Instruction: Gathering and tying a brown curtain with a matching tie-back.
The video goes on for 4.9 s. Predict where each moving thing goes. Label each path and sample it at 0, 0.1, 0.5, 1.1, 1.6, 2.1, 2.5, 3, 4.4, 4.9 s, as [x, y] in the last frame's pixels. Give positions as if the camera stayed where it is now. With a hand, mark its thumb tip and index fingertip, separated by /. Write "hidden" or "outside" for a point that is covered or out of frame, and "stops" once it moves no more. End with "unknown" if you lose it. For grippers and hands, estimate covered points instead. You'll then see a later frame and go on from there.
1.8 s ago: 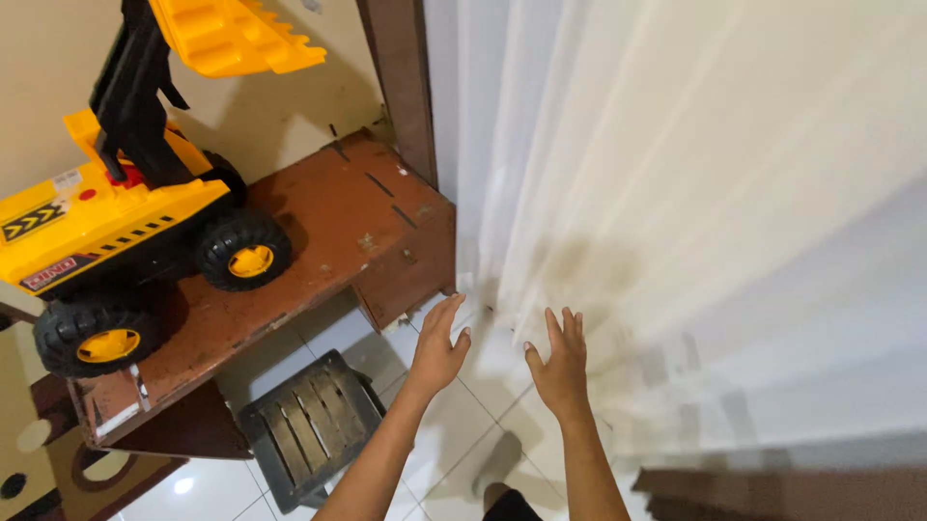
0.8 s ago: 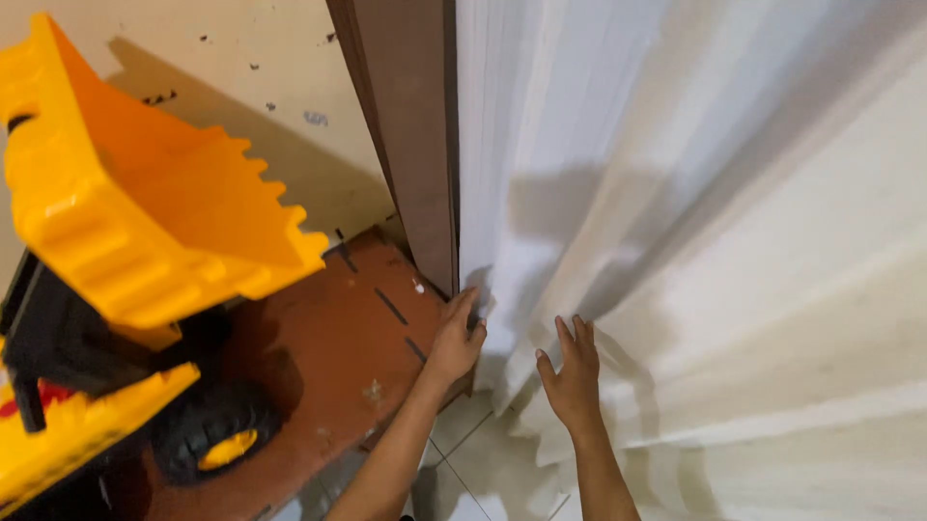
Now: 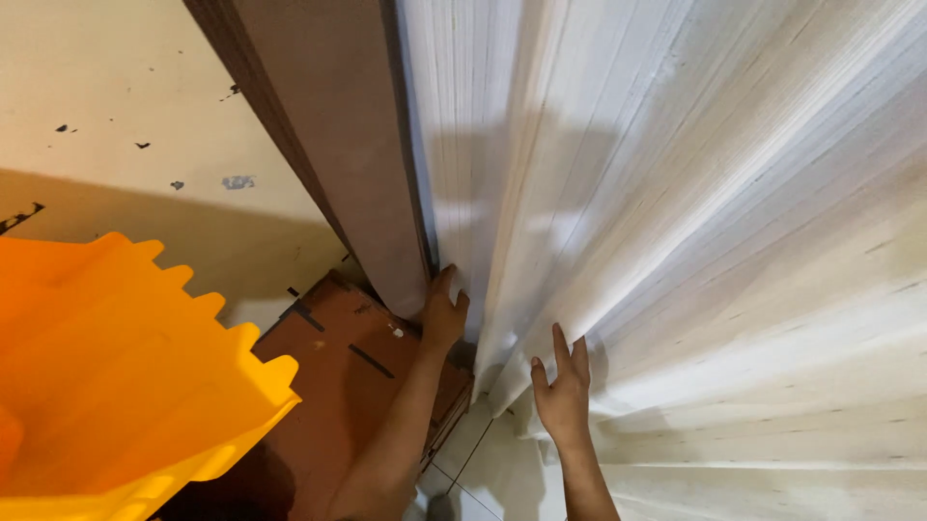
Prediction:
white sheer curtain: [666, 246] [666, 246] [662, 260] [676, 258] [759, 271] [792, 299] [789, 308] [829, 293] [898, 347] [871, 340]
left hand: [463, 293]/[454, 264] [461, 292]/[452, 260] [469, 290]/[469, 271] [501, 322]/[492, 310] [578, 347]/[574, 324] [613, 358]/[611, 335] [668, 360]/[637, 333] [668, 368]/[644, 348] [745, 409]/[642, 365] [753, 403]/[711, 367]
right hand: [535, 359]/[557, 324] [536, 362]/[560, 328] [541, 370]/[561, 336] [558, 372]/[570, 340] [695, 416]/[701, 390] [788, 463]/[808, 447] [738, 439]/[793, 412] [778, 467]/[832, 444] [842, 518]/[869, 489] [845, 520]/[873, 491]

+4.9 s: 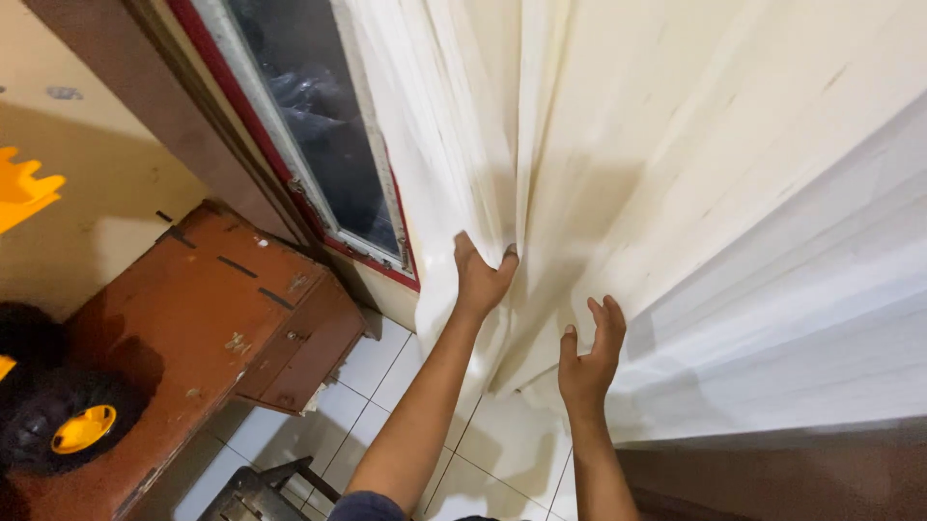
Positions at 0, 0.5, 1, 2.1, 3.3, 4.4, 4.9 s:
white sheer curtain: [637, 203] [615, 196] [605, 181] [607, 182] [611, 187] [588, 217] [588, 217]
brown pleated curtain: [782, 478] [782, 478] [782, 478] [782, 478] [782, 478] [782, 478] outside
left hand: [515, 250]/[489, 227] [463, 238]/[453, 225] [461, 214]/[409, 178] [468, 218]/[464, 202] [476, 240]/[472, 226] [715, 407]/[788, 417] [730, 410]/[800, 425]
right hand: [572, 328]/[590, 300] [523, 310]/[536, 281] [515, 300]/[532, 272] [544, 298]/[566, 271] [579, 300]/[583, 282] [800, 442]/[871, 446] [809, 442]/[897, 462]

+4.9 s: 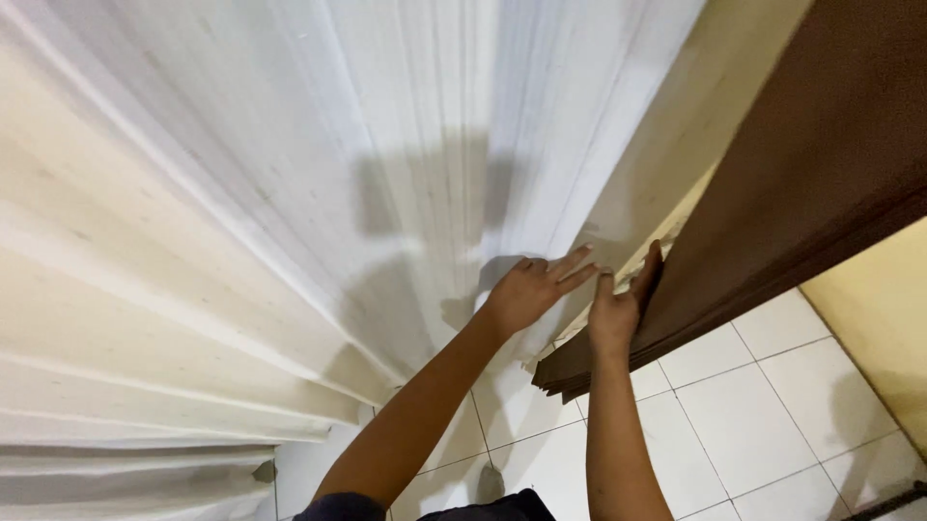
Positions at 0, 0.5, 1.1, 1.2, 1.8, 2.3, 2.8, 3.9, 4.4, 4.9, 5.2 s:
white sheer curtain: [319, 217] [316, 209] [313, 190] [271, 204] [152, 254] [63, 259] [9, 280] [155, 221] [273, 207] [394, 171] [400, 176]
brown pleated curtain: [789, 181] [643, 328] stops
left hand: [549, 285]/[593, 261] [520, 288]/[538, 248] [469, 302]/[472, 292] [450, 304]/[453, 297] [99, 393]/[0, 414] [44, 379]/outside [15, 381]/outside [216, 359]/[129, 344] [297, 316]/[270, 290] [426, 273]/[405, 245] [426, 275]/[410, 245]
right hand: [605, 269]/[658, 241] [548, 262]/[571, 238] [521, 260]/[581, 242] [510, 258]/[573, 242] [353, 274]/[359, 253] [207, 318]/[230, 287] [96, 359]/[117, 322] [235, 369]/[284, 318] [364, 313]/[391, 274] [446, 272]/[458, 241] [456, 272]/[468, 244]

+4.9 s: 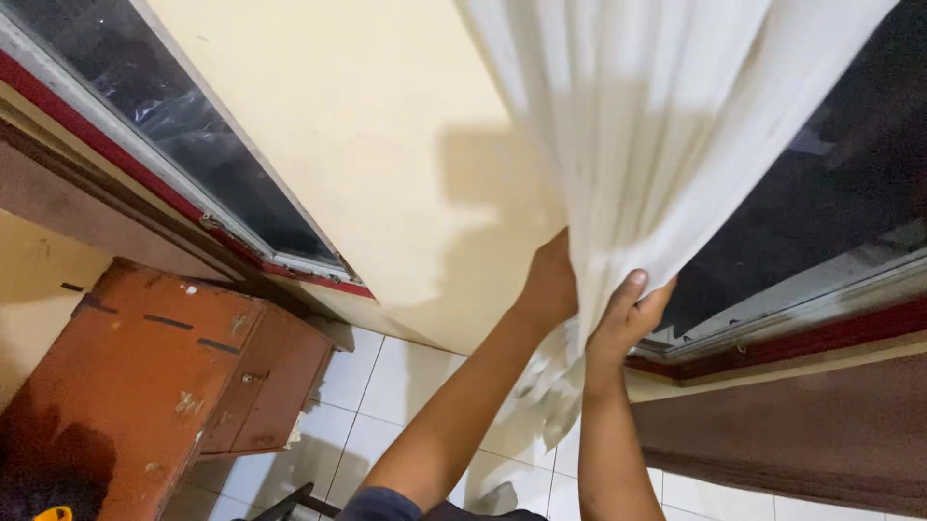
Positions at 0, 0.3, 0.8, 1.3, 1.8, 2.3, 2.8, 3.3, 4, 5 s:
white sheer curtain: [645, 152] [644, 159] [480, 140] [455, 133] [364, 137] [411, 154] [428, 167] [399, 175] [528, 315] [528, 315]
left hand: [610, 265]/[599, 228] [606, 266]/[601, 231] [416, 250]/[390, 208] [393, 248]/[383, 213] [257, 233]/[241, 190] [294, 230]/[266, 192] [359, 244]/[338, 201] [351, 258]/[303, 217] [331, 268]/[276, 228] [731, 435]/[739, 379]
right hand: [640, 273]/[659, 248] [647, 277]/[667, 255] [514, 273]/[529, 248] [470, 264]/[505, 240] [446, 271]/[493, 240] [466, 273]/[522, 246] [473, 288]/[530, 263] [499, 306]/[558, 287] [497, 323]/[549, 298] outside/[838, 519]

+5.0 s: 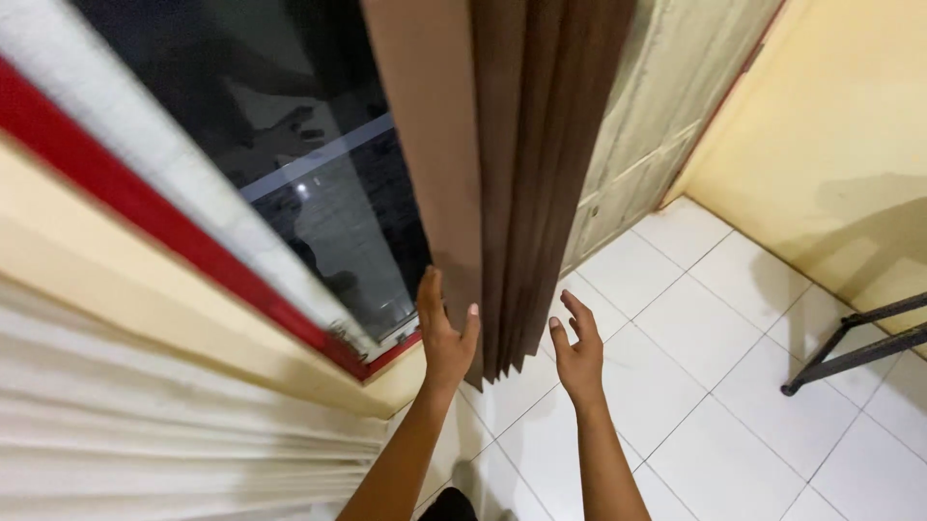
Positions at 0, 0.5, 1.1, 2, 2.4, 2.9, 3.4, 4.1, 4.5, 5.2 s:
brown pleated curtain: [500, 174] [524, 123] [460, 104] [475, 115] [478, 131] [456, 152] [448, 158] [487, 132] [472, 146] [454, 155]
left hand: [472, 307]/[441, 273] [506, 230]/[453, 192] [472, 207]/[407, 194] [507, 212]/[442, 183] [519, 201]/[462, 162] [481, 216]/[475, 204] [436, 236]/[438, 182] [464, 158]/[465, 156] [475, 162]/[466, 162] [450, 185]/[457, 182]
right hand: [553, 322]/[564, 294] [582, 231]/[608, 194] [548, 193]/[522, 169] [508, 201]/[482, 187] [494, 212]/[473, 192] [498, 211]/[478, 190] [480, 239]/[468, 235] [509, 227]/[496, 193] [495, 236]/[490, 235] [465, 247]/[450, 253]

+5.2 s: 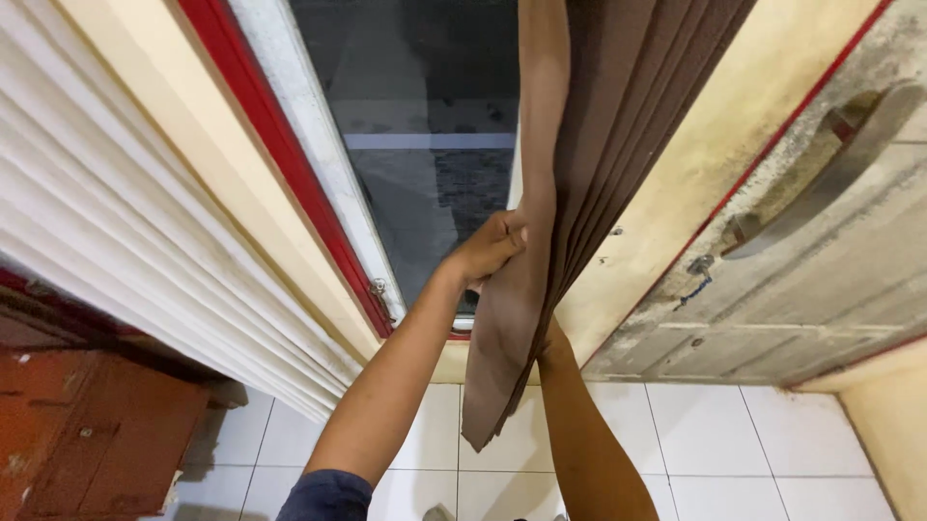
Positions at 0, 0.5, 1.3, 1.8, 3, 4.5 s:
brown pleated curtain: [565, 203] [549, 194] [474, 192] [492, 214] [558, 239] [550, 253]
left hand: [528, 230]/[547, 230] [519, 205]/[537, 204] [444, 158]/[458, 156] [460, 173]/[458, 161] [543, 258]/[524, 243] [525, 302]/[535, 255]
right hand: [531, 290]/[516, 285] [513, 309]/[510, 303] [572, 362]/[572, 358] [640, 300]/[624, 291] [558, 256]/[558, 252] [536, 269]/[560, 250]

